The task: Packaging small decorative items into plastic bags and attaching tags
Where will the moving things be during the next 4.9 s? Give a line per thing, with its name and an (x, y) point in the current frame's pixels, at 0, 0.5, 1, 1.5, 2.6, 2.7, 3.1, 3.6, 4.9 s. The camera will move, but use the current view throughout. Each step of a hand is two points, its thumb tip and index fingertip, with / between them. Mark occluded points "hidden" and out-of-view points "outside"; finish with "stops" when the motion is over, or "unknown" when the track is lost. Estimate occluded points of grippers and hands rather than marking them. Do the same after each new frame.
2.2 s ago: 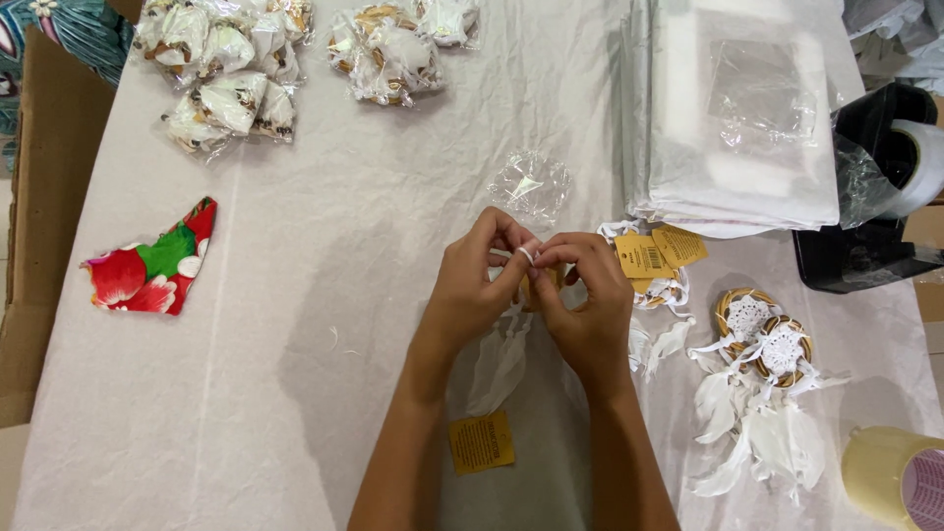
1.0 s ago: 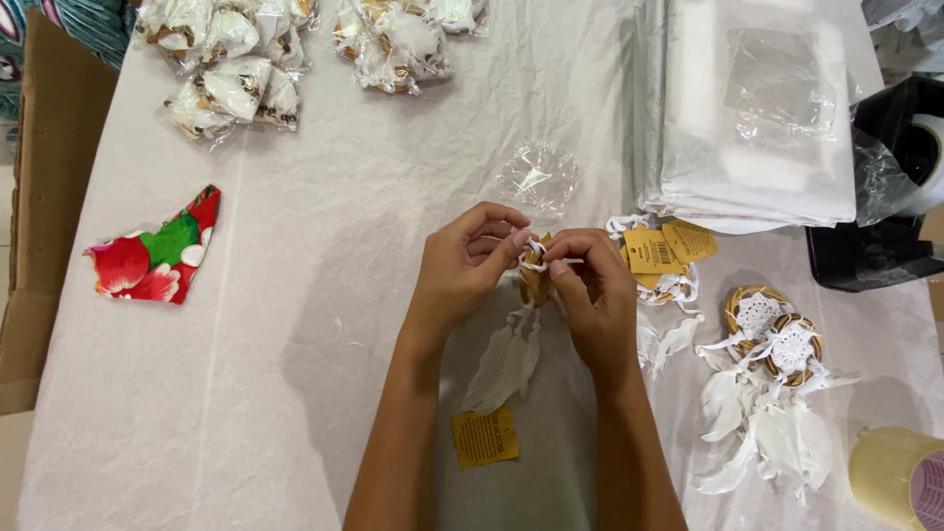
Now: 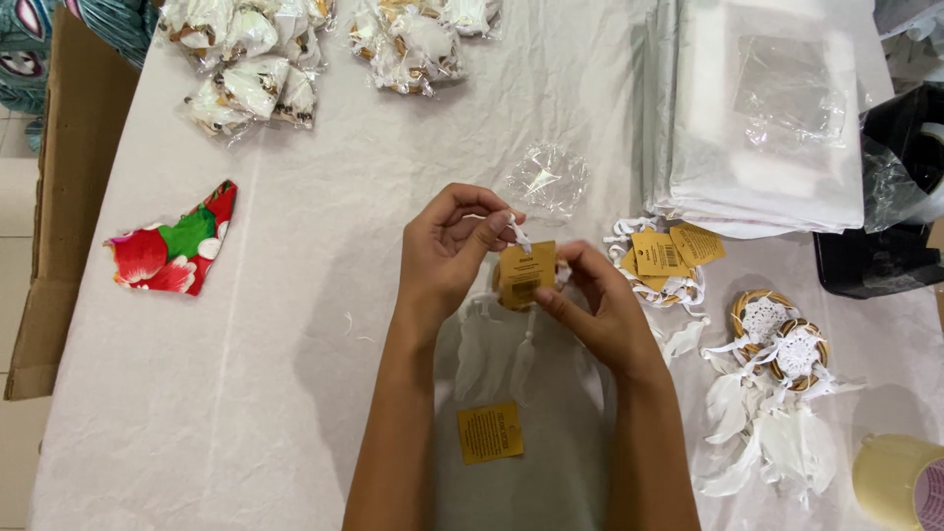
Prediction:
small white-feathered dreamcatcher with yellow tag: (525, 280) (539, 319) (522, 316) (530, 308) (541, 329) (536, 325) (545, 315) (548, 314) (535, 290)
left hand: (507, 212)/(501, 205) (542, 233)/(536, 227) (518, 216)/(508, 214) (540, 228)/(528, 222) (539, 228)/(525, 221) (534, 221)/(522, 216) (530, 206)/(523, 209) (535, 207)/(520, 205) (529, 228)/(506, 186)
right hand: (529, 298)/(540, 264) (551, 275)/(561, 246) (533, 301)/(523, 291) (525, 297)/(535, 261) (536, 288)/(522, 283) (524, 301)/(512, 286) (539, 285)/(538, 272) (533, 282)/(529, 273) (531, 285)/(555, 244)

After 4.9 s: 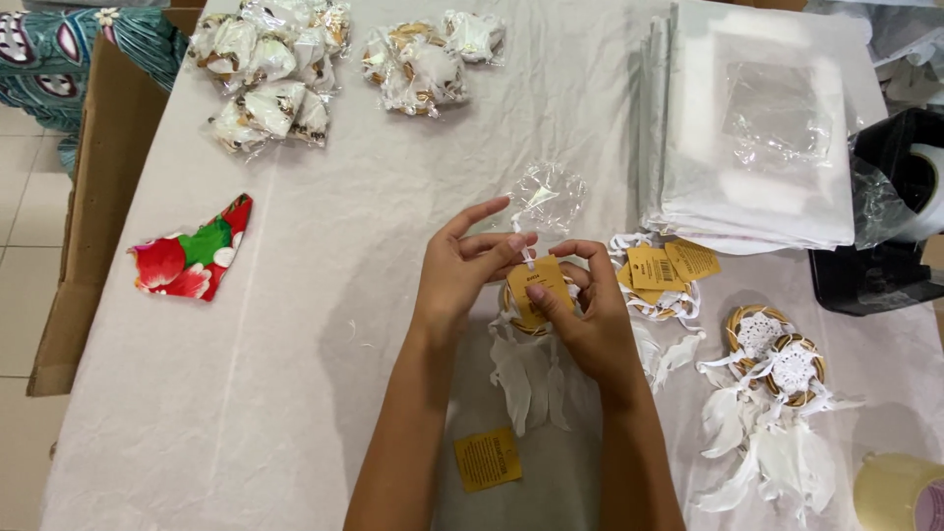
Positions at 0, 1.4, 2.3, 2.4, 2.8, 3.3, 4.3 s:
small white-feathered dreamcatcher with yellow tag: (534, 298) (570, 312) (572, 323) (570, 323) (569, 319) (564, 286) (531, 318)
left hand: (528, 238)/(507, 200) (584, 305)/(574, 250) (585, 319)/(590, 267) (586, 316)/(594, 279) (577, 320)/(586, 271) (561, 296)/(549, 243) (514, 227)/(542, 233)
right hand: (530, 293)/(553, 255) (609, 253)/(598, 258) (616, 253)/(641, 256) (617, 255)/(641, 260) (612, 253)/(629, 258) (613, 261)/(585, 242) (551, 318)/(545, 301)

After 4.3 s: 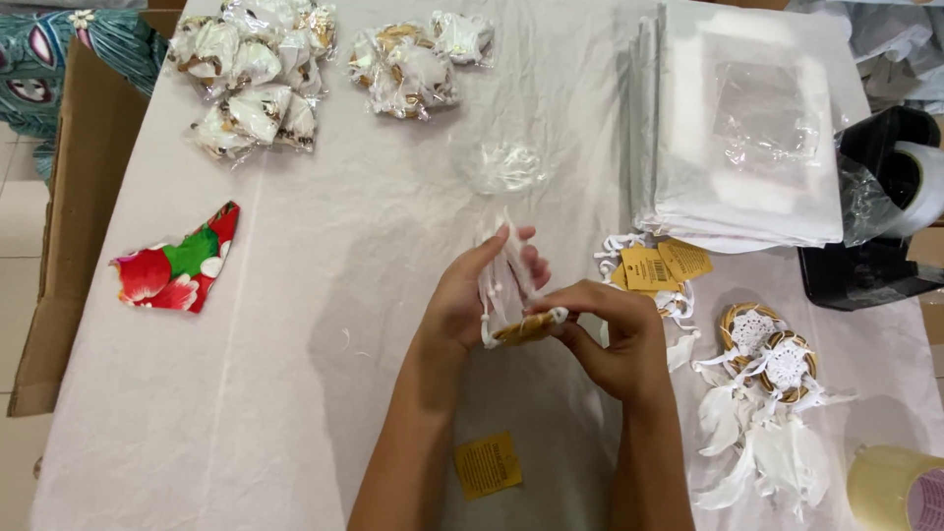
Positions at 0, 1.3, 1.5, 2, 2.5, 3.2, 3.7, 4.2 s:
small white-feathered dreamcatcher with yellow tag: (521, 320) (524, 328) (522, 332) (520, 329) (561, 284) (548, 293) (538, 294) (539, 298)
small clear plastic bag: (503, 165) (503, 165) (503, 165) (503, 165) (503, 165) (503, 165) (503, 165) (432, 197)
left hand: (502, 229)/(530, 234) (535, 245)/(542, 214) (525, 239)/(523, 211) (537, 231)/(509, 194) (540, 262)/(548, 248) (544, 278)/(554, 256) (459, 164)/(399, 131) (449, 243)/(428, 233)
right hand: (541, 320)/(534, 304) (526, 317)/(533, 272) (523, 318)/(529, 294) (521, 312)/(529, 293) (578, 267)/(623, 217) (556, 282)/(561, 256) (549, 281)/(556, 263) (553, 283)/(558, 264)

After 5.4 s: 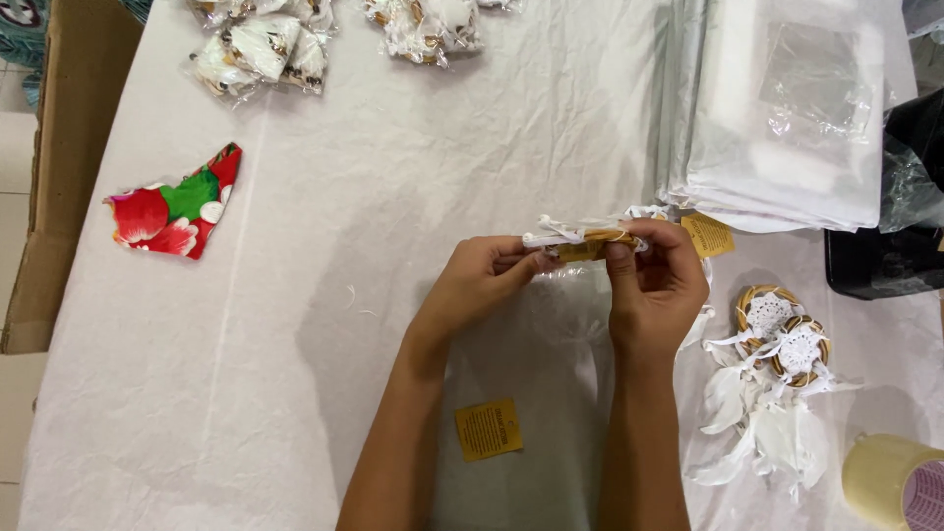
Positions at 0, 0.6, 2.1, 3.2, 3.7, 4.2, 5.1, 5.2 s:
small white-feathered dreamcatcher with yellow tag: (593, 243) (638, 236) (591, 250) stops
small clear plastic bag: (568, 295) (526, 244) (530, 283) (523, 303) (529, 287) (528, 276) (530, 214) (537, 203)
left hand: (547, 253)/(556, 256) (490, 210)/(509, 210) (528, 248)/(527, 216) (503, 237)/(526, 237) (521, 245)/(524, 235) (512, 238)/(529, 235) (543, 223)/(542, 214) (541, 220)/(545, 208)
right hand: (619, 239)/(635, 229) (672, 228)/(684, 225) (556, 245)/(565, 235) (588, 259)/(554, 255) (558, 251)/(548, 244) (565, 255)/(548, 256) (575, 234)/(568, 225) (572, 234)/(565, 226)

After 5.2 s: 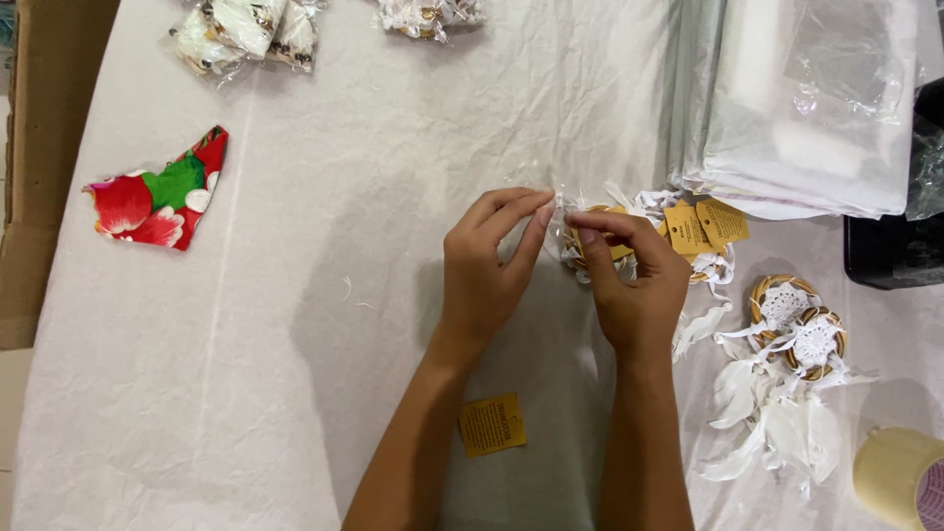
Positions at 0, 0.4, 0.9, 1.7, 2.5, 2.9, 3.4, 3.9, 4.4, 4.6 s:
small clear plastic bag: (546, 192) (569, 178) (584, 181) (574, 192) (582, 161) (580, 186) (567, 175) (581, 178) (584, 168) (575, 175)
left hand: (550, 208)/(554, 196) (559, 217)/(564, 201) (576, 232)/(585, 208) (571, 227)/(568, 226) (555, 226)/(557, 223) (550, 220)/(542, 197) (548, 224)/(547, 216) (574, 238)/(568, 233) (539, 258)/(552, 183) (527, 258)/(557, 167)
right hand: (582, 224)/(574, 214) (577, 227)/(571, 220) (604, 223)/(608, 204) (599, 226)/(606, 216) (577, 234)/(635, 175) (598, 228)/(604, 199) (603, 224)/(592, 215) (597, 224)/(631, 203) (575, 231)/(648, 182) (563, 242)/(624, 179)

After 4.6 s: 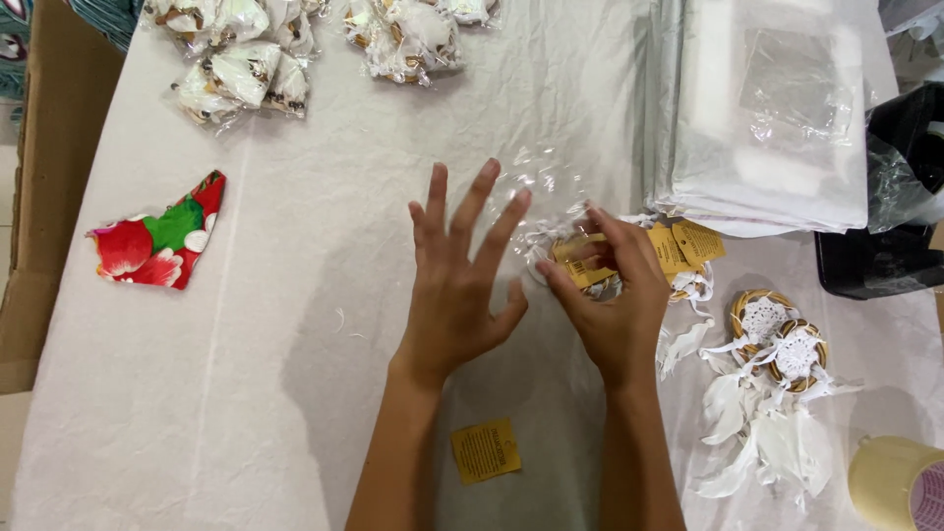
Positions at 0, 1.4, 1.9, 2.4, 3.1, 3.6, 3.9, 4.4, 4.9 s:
small white-feathered dreamcatcher with yellow tag: (587, 261) (587, 261) (587, 261) (579, 258) (576, 262) (547, 273) (544, 281) stops
small clear plastic bag: (546, 199) (505, 238) (518, 261) (504, 278) (503, 278) (500, 273) (491, 271) stops
left hand: (505, 278)/(526, 192) (542, 285)/(566, 246) (529, 282)/(544, 249) (509, 263)/(507, 222) (509, 264)/(508, 223) (503, 262)/(502, 220) (488, 256)/(484, 213) (491, 268)/(491, 220) (499, 271)/(490, 215)
right hand: (538, 263)/(591, 201) (502, 289)/(507, 267) (508, 293)/(505, 279) (598, 257)/(607, 235) (550, 277)/(595, 234) (519, 292)/(555, 246) (518, 299)/(548, 255) (510, 300)/(539, 258) (508, 300)/(532, 260)

